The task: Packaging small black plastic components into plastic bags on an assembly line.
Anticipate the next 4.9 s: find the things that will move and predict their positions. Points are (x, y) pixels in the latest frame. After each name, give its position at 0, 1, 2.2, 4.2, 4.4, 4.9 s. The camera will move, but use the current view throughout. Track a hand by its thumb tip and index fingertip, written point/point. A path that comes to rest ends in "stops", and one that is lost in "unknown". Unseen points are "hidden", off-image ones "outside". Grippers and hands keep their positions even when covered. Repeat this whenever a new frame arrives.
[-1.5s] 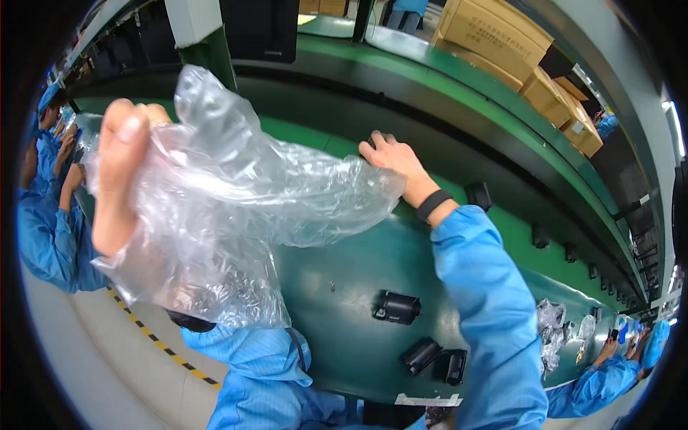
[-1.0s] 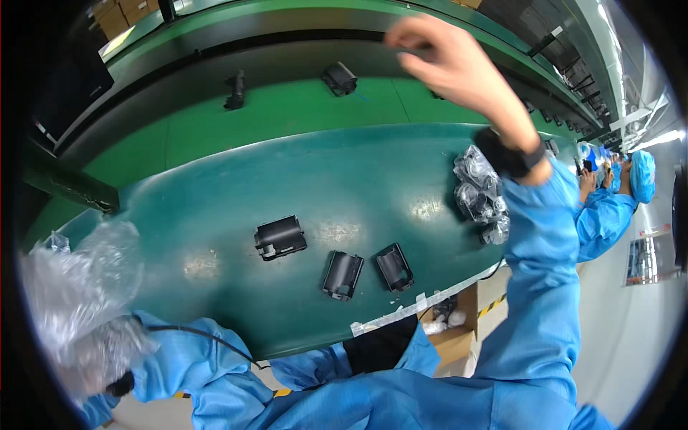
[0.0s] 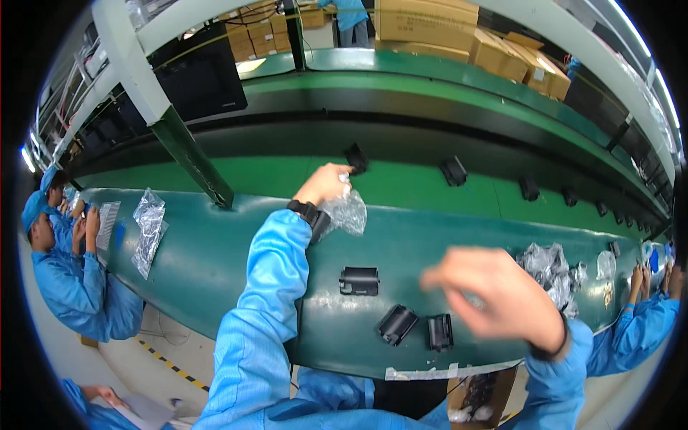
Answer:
bunch of clear plastic bags: (344, 209) (287, 179) (447, 321) (447, 276) (436, 258) (437, 233)
black plastic component: hidden hidden hidden (470, 275) (472, 246) (461, 260)
left hand: (345, 186)/(348, 168) (280, 154)/(295, 128) (451, 362)/(479, 335) (478, 256)/(468, 254) (478, 242)/(468, 240) (460, 200)/(442, 204)
right hand: (454, 290)/(434, 282) (388, 128)/(390, 131) (459, 324)/(437, 303) (473, 298)/(480, 270) (491, 297)/(493, 277) (543, 285)/(545, 281)

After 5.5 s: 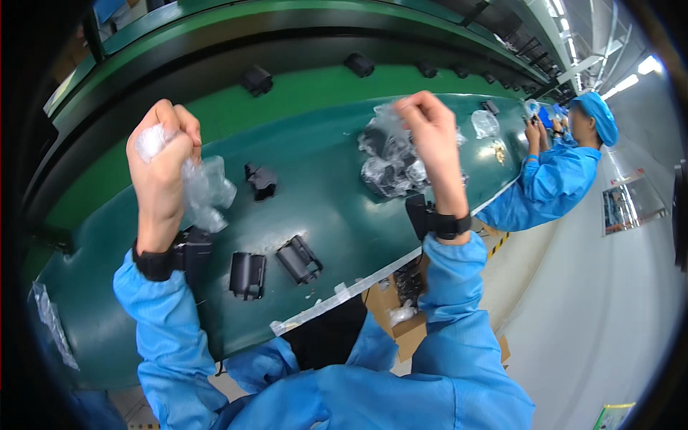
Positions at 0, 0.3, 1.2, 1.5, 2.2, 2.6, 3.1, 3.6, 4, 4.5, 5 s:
bunch of clear plastic bags: (199, 185) (232, 187) (289, 202) (297, 201) (300, 185) (283, 218) (280, 198) (255, 189) (279, 206) (209, 170) (179, 176)
black plastic component: (385, 138) (326, 162) (312, 213) (320, 195) (315, 183) (288, 241) (301, 202) (315, 203) stops
black plastic component: hidden hidden hidden hidden hidden hidden hidden (371, 167) (341, 167) (247, 138) (208, 151)
black plastic component: hidden hidden hidden hidden hidden hidden hidden (404, 168) (376, 172) (317, 130) (375, 185)
left hand: (187, 141)/(174, 143) (269, 150)/(263, 110) (318, 193)/(311, 184) (314, 187)/(311, 177) (312, 186)/(291, 181) (319, 183)/(292, 165) (280, 187)/(293, 161) (259, 139)/(258, 144) (324, 177)/(317, 141) (226, 115)/(218, 118) (197, 116)/(182, 132)
right hand: (405, 102)/(404, 108) (398, 97)/(388, 102) (326, 172)/(315, 175) (363, 185)/(371, 164) (389, 186)/(391, 163) (377, 172)/(391, 154) (382, 178)/(391, 161) (403, 163)/(407, 150) (392, 153)/(373, 139) (323, 118)/(311, 114) (367, 181)/(387, 169)

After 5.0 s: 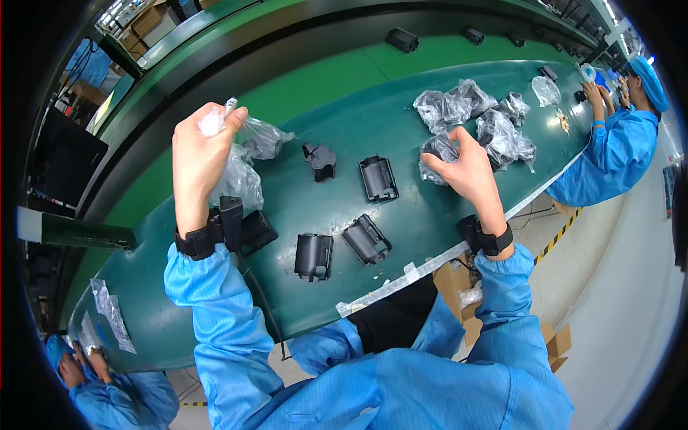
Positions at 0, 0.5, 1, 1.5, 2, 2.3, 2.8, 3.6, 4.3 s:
bunch of clear plastic bags: (234, 167) (238, 168) (205, 177) (229, 184) (177, 173) (141, 171) (147, 164) (152, 166) (141, 158)
black plastic component: (319, 161) (319, 161) (319, 161) (319, 161) (316, 153) (325, 80) (325, 59) (297, 57) (297, 57)
black plastic component: (261, 140) (260, 132) (262, 150) (266, 153) (225, 168) (224, 175) (224, 175) (226, 171) (266, 88)
left hand: (244, 108)/(232, 126) (217, 86)/(222, 110) (205, 122)/(199, 128) (246, 146)/(237, 138) (168, 141)/(153, 155) (122, 149)/(115, 170) (132, 148)/(124, 170) (130, 157)/(124, 164) (127, 155)/(120, 162)
right hand: (430, 156)/(450, 142) (308, 121)/(310, 98) (260, 125)/(261, 126) (265, 109)/(265, 105) (334, 150)/(332, 127) (353, 78)/(344, 65) (360, 73)/(338, 62) (253, 176)/(254, 143) (285, 93)/(277, 70)

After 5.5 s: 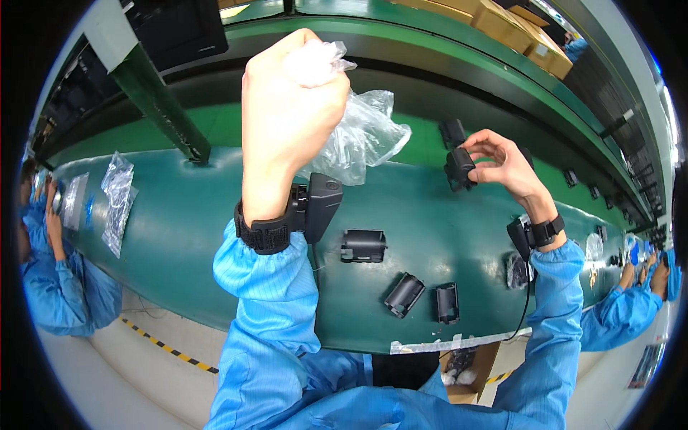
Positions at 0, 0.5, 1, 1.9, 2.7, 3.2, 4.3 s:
bunch of clear plastic bags: (349, 124) (308, 113) (330, 115) (164, 140) (187, 130) (489, 174) (453, 250)
black plastic component: (363, 246) (363, 246) (363, 246) (310, 137) (435, 125) stops
black plastic component: (460, 169) (376, 105) hidden hidden (566, 179) stops
black plastic component: (518, 271) hidden hidden hidden hidden (530, 273) (523, 241)
left hand: (334, 71)/(325, 75) (278, 64)/(270, 72) (296, 54)/(288, 57) (124, 107)/(120, 105) (148, 96)/(147, 97) (457, 165)/(456, 149) (483, 234)/(488, 216)
right hand: (475, 179)/(468, 148) (371, 120)/(371, 94) (396, 174)/(385, 149) (313, 129)/(315, 117) (395, 205)/(389, 170) (513, 280)/(530, 261) (492, 250)/(494, 235)

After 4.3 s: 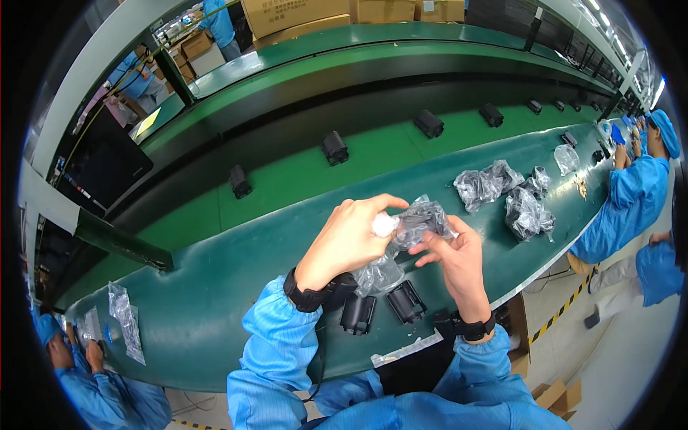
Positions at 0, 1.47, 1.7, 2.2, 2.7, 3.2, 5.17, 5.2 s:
bunch of clear plastic bags: (378, 258) (374, 201) (378, 229) (387, 256) (394, 245) (410, 238) (400, 221) (399, 218)
black plastic component: (421, 224) (386, 262) stops
black plastic component: hidden (527, 212) (510, 222) (427, 231) (418, 242) (429, 275) stops
black plastic component: (475, 188) (475, 188) (475, 188) (475, 188) (472, 190) (472, 209) hidden hidden
left hand: (401, 228)/(401, 209) (363, 206)/(343, 207) (369, 218)/(359, 215) (411, 231)/(408, 223) (405, 221)/(406, 215) (426, 229)/(411, 206) (409, 238)/(396, 195) (406, 232)/(395, 199)
right hand: (424, 237)/(422, 220) (533, 220)/(535, 212) (530, 222)/(516, 206) (445, 236)/(444, 223) (480, 216)/(478, 200) (497, 197)/(481, 192) (420, 223)/(418, 216) (424, 221)/(420, 214)

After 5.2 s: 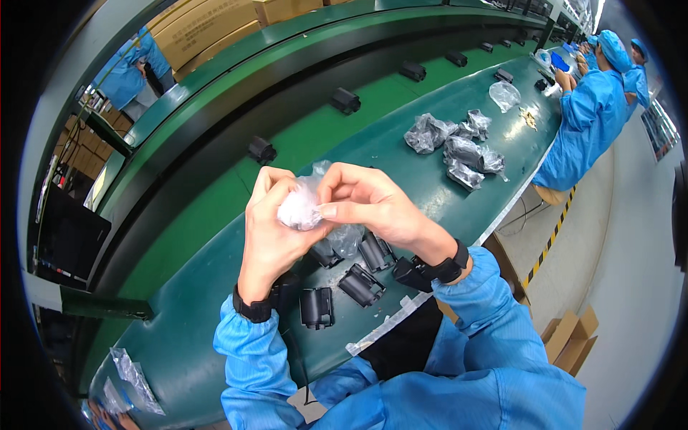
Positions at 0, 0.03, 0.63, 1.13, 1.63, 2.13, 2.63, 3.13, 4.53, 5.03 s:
bunch of clear plastic bags: (314, 210) (314, 208) (294, 226) (288, 212) (289, 220) (226, 233) (125, 288) (117, 309) (105, 304) (100, 323)
black plastic component: (326, 254) (326, 254) (326, 254) (326, 254) (326, 254) (326, 254) (326, 254) (326, 254) (212, 191) (192, 215)
black plastic component: (428, 133) (428, 133) (423, 147) (399, 159) (391, 152) (385, 146) (336, 122) (261, 160) stops
left hand: (333, 223)/(306, 186) (330, 218)/(307, 190) (293, 227)/(279, 228) (277, 223)/(271, 214) (289, 225)/(282, 217) (216, 221)/(207, 220) (108, 286)/(103, 283) (105, 297)/(103, 306) (73, 314)/(69, 303) (71, 337)/(68, 318)
right hand: (330, 207)/(328, 200) (334, 203)/(330, 198) (430, 124)/(430, 127) (437, 98)/(438, 96) (372, 154)/(368, 146) (408, 159)/(404, 146) (336, 117)/(339, 110) (253, 155)/(261, 149) (217, 186)/(206, 170) (200, 211)/(188, 194)

